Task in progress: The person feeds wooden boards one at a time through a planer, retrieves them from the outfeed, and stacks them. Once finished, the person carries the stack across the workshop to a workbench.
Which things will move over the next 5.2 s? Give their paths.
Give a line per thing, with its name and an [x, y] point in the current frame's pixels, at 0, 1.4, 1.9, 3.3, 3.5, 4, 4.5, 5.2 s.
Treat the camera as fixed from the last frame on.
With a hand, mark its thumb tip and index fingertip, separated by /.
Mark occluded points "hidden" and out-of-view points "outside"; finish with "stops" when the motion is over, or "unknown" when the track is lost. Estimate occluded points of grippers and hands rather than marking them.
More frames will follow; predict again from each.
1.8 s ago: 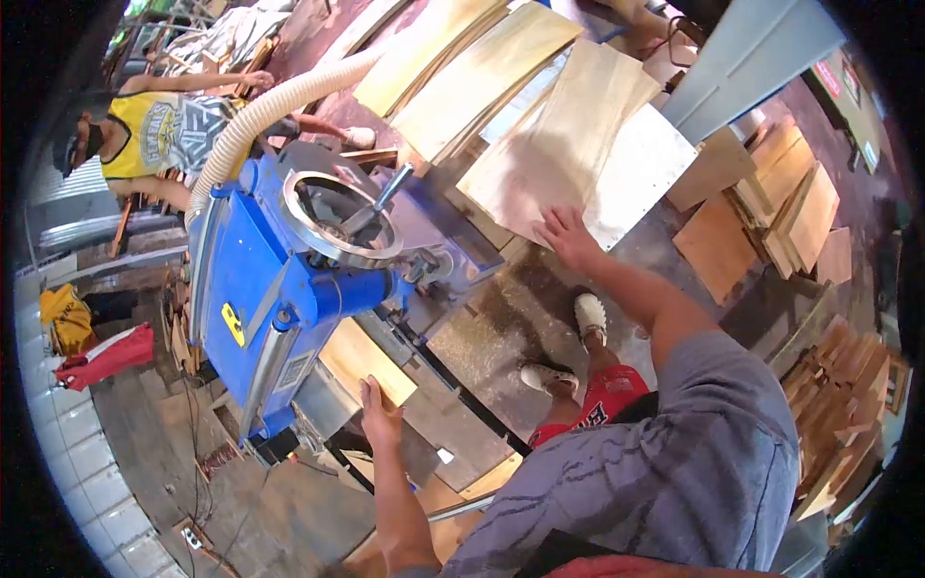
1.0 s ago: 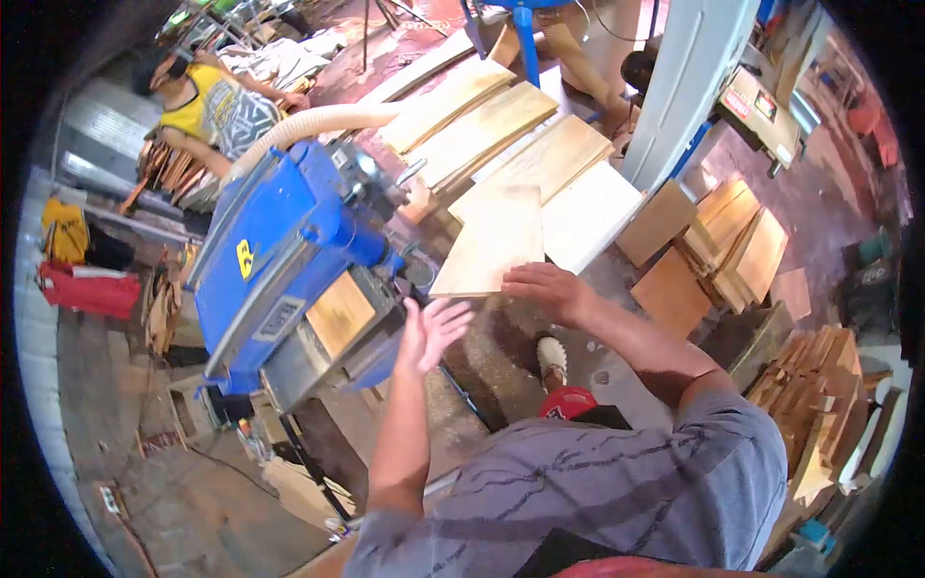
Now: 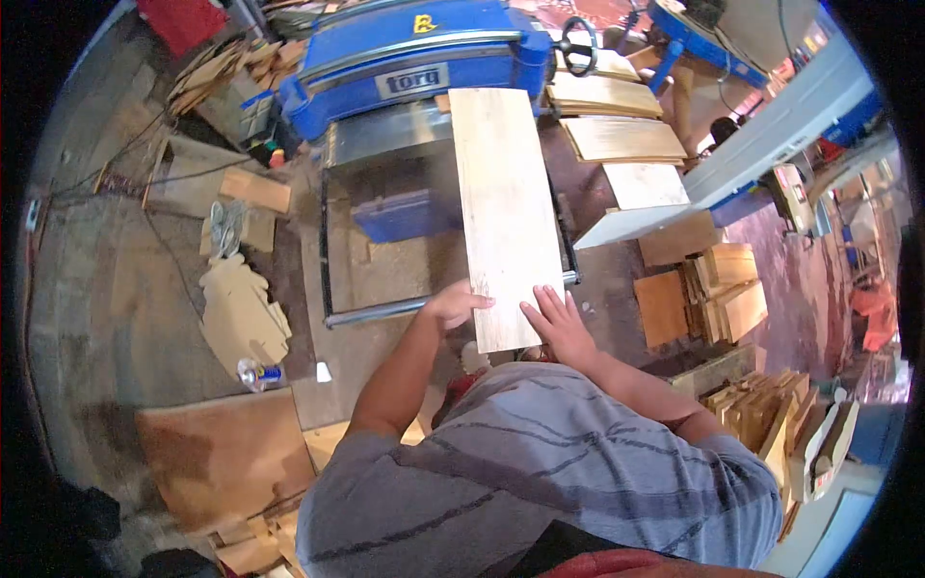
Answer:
pale wooden board: [504, 214] [480, 220] [459, 204] [387, 179] [387, 175] [387, 165] [386, 155] [372, 150]
left hand: [494, 303]/[506, 284] [490, 320]/[484, 275] [445, 335]/[445, 300] [384, 262]/[376, 218] [379, 248]/[378, 206] [386, 241]/[380, 190] [381, 224]/[378, 169] [532, 172]/[535, 147]
right hand: [543, 340]/[525, 304] [500, 320]/[497, 298] [488, 320]/[480, 283] [403, 243]/[388, 218] [410, 238]/[389, 208] [407, 220]/[388, 192] [425, 229]/[411, 203] [600, 191]/[597, 194]

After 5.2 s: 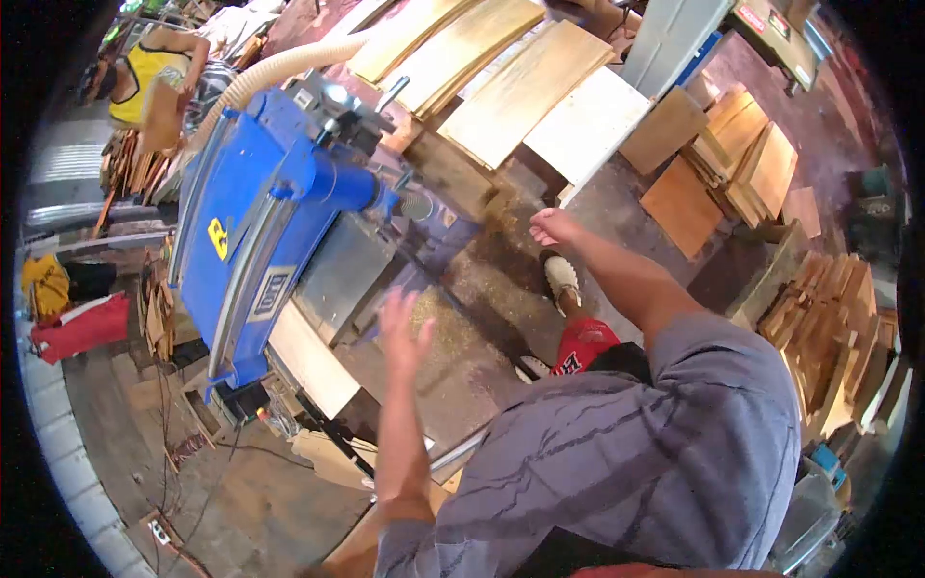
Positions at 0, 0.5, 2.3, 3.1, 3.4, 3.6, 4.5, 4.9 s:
pale streaked wooden board: [526, 91] [523, 90] [573, 415] [468, 446] [418, 387] [398, 372] [386, 360] [376, 341]
left hand: [429, 323]/[411, 295] [478, 268]/[473, 266] [582, 353]/[597, 342] [447, 471]/[475, 442] [399, 407]/[429, 383] [399, 409]/[396, 388] [450, 430]/[422, 408] [429, 405]/[404, 388]
right hand: [530, 218]/[529, 222] [494, 152]/[500, 165] [637, 535]/[635, 529] [554, 499]/[515, 504] [487, 463]/[452, 460] [467, 444]/[438, 435] [465, 411]/[436, 399] [448, 385]/[415, 376]

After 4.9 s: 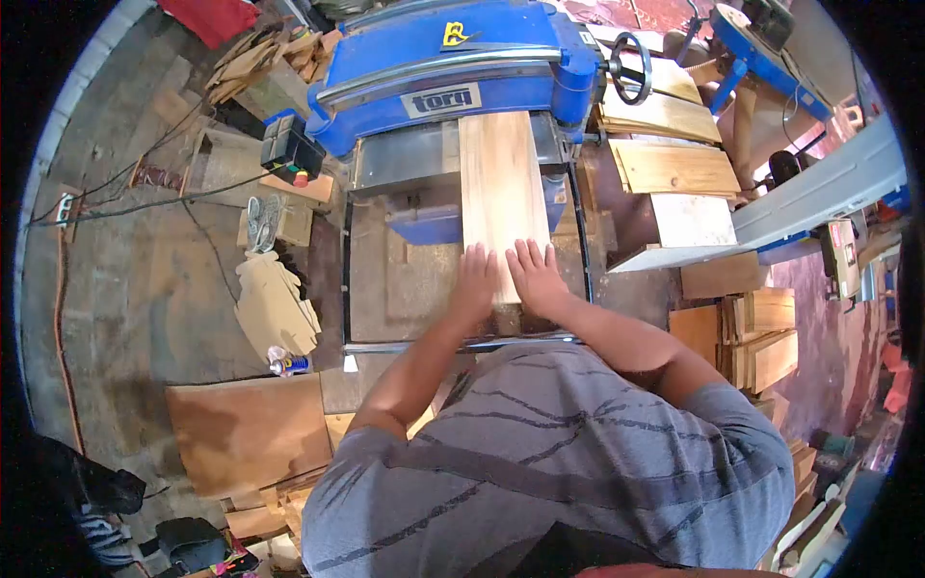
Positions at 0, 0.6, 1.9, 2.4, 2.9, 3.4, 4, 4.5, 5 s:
pale streaked wooden board: [503, 199] [501, 181] [501, 141] [501, 141] [501, 141] [501, 141] [501, 141] [501, 141] hidden
wooden board with a knot: [675, 168] [675, 168] [675, 168] [678, 172] [694, 178] [696, 188] [447, 279] [425, 268] [406, 240]
left hand: [484, 287]/[490, 250] [483, 260]/[495, 219] [616, 230]/[615, 221] [616, 227]/[615, 226] [621, 227]/[616, 226] [642, 224]/[640, 216] [451, 289]/[494, 282] [398, 332]/[412, 318] [402, 339]/[383, 299]
right hand: [523, 280]/[513, 247] [527, 255]/[508, 217] [635, 228]/[630, 232] [639, 184]/[635, 193] [672, 213]/[664, 209] [677, 337]/[673, 312] [478, 392]/[444, 363] [442, 366]/[415, 339] [420, 327]/[402, 296]

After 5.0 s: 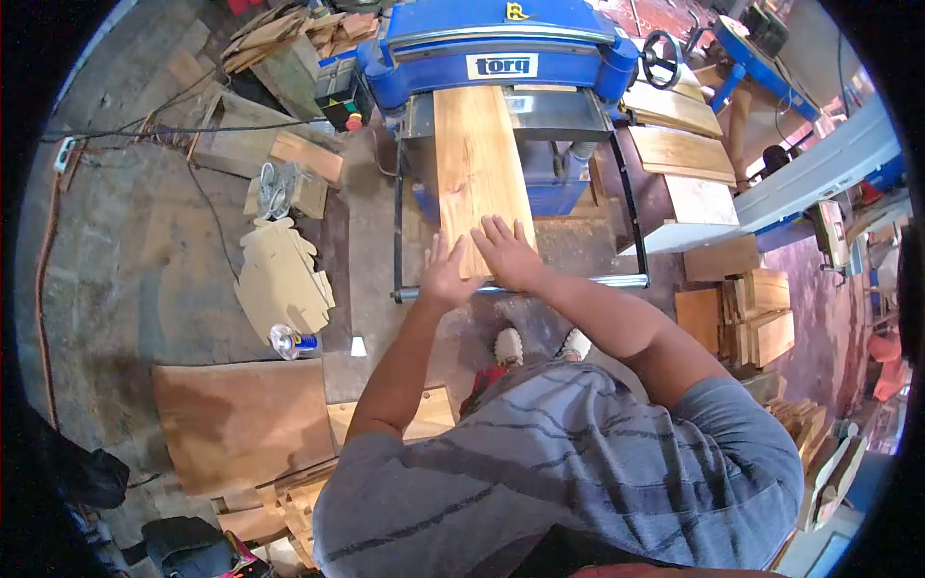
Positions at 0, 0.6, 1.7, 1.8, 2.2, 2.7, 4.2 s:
wooden board with a knot: [481, 176] [469, 143] [484, 132] [485, 130] [492, 121] [515, 98] [556, 76]
golden wooden board: [682, 155] [682, 155] [682, 155] [682, 155] [682, 155] [682, 155] [666, 174]
left hand: [474, 276]/[455, 233] [456, 230]/[454, 185] [451, 196]/[452, 149] [454, 192]/[453, 146] [482, 188]/[464, 145] [527, 187]/[500, 150] [620, 163]/[609, 135]
right hand: [494, 263]/[477, 229] [480, 222]/[466, 187] [617, 266]/[622, 238] [644, 268]/[653, 243] [671, 250]/[676, 231] [677, 199]/[678, 182] [672, 156]/[682, 137]

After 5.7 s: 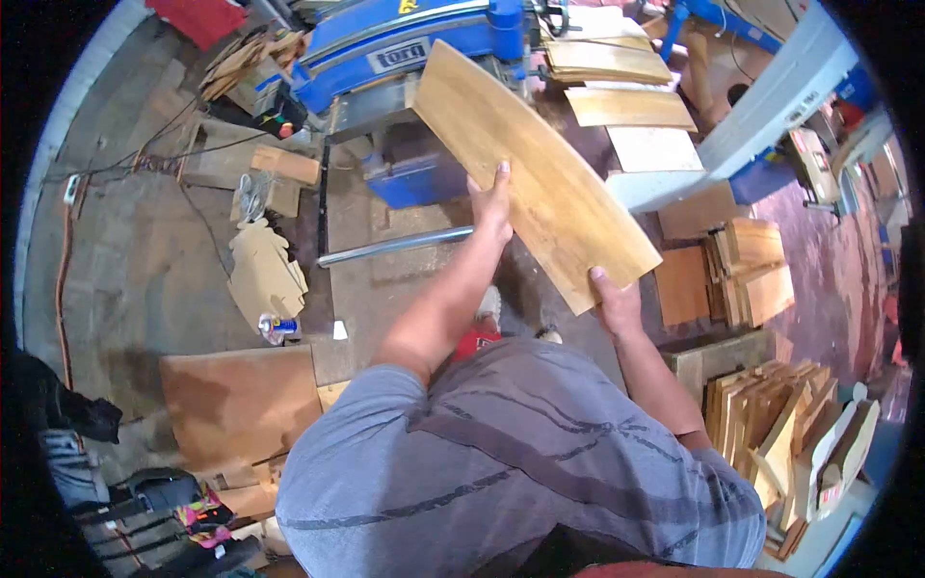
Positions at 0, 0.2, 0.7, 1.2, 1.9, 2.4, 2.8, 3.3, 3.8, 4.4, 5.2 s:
golden wooden board: [532, 173] [472, 164] [441, 159] [449, 128] [451, 122] [448, 115] [447, 104] [452, 89] [462, 86] [468, 82] [445, 76]
wooden board with a dark wavy line: [630, 108] [630, 108] [630, 108] [630, 108] [630, 108] [630, 108] [630, 108] [630, 108] [630, 108] [631, 109] [607, 73]
left hand: [504, 159]/[490, 156] [462, 154]/[488, 152] [432, 191]/[444, 190] [461, 224]/[450, 179] [461, 203]/[455, 166] [453, 184]/[450, 153] [451, 169]/[448, 134] [455, 157]/[453, 120] [450, 151]/[457, 107] [451, 127]/[457, 92] [587, 118]/[583, 90]
right hand: [596, 268]/[603, 244] [526, 271]/[516, 235] [464, 236]/[443, 210] [473, 207]/[461, 184] [474, 198]/[463, 175] [469, 182]/[459, 160] [468, 164]/[456, 142] [465, 146]/[458, 127] [578, 125]/[578, 129] [588, 123]/[585, 130] [591, 190]/[596, 163]

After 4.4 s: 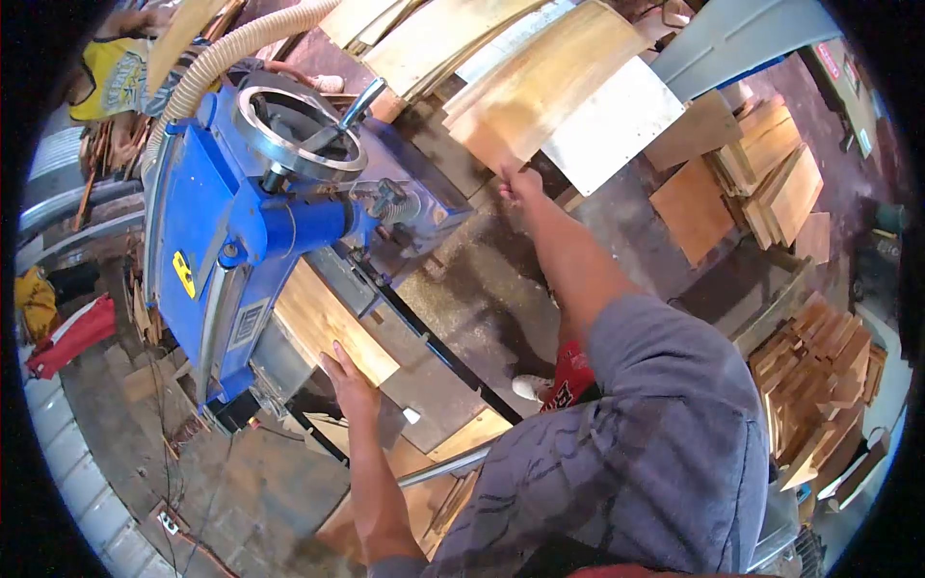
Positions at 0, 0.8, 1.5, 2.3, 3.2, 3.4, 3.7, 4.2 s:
golden wooden board: [330, 324] [305, 339] [305, 339] [305, 339] hidden hidden hidden hidden
wooden board with a dark wavy line: [546, 84] [496, 326] [404, 459] [368, 461] [333, 448] [336, 449] [334, 447] [331, 443]
left hand: [367, 378]/[334, 344] [510, 501]/[483, 460] [425, 489]/[418, 472] [381, 481]/[378, 463] [399, 490]/[372, 479] [398, 489]/[372, 479] [394, 488]/[371, 479] [389, 485]/[368, 475]
right hand: [501, 161]/[503, 169] [553, 476]/[547, 453] [504, 503]/[466, 506] [448, 497]/[412, 495] [402, 481]/[376, 475] [400, 480]/[375, 475] [402, 480]/[376, 473] [397, 476]/[372, 468]

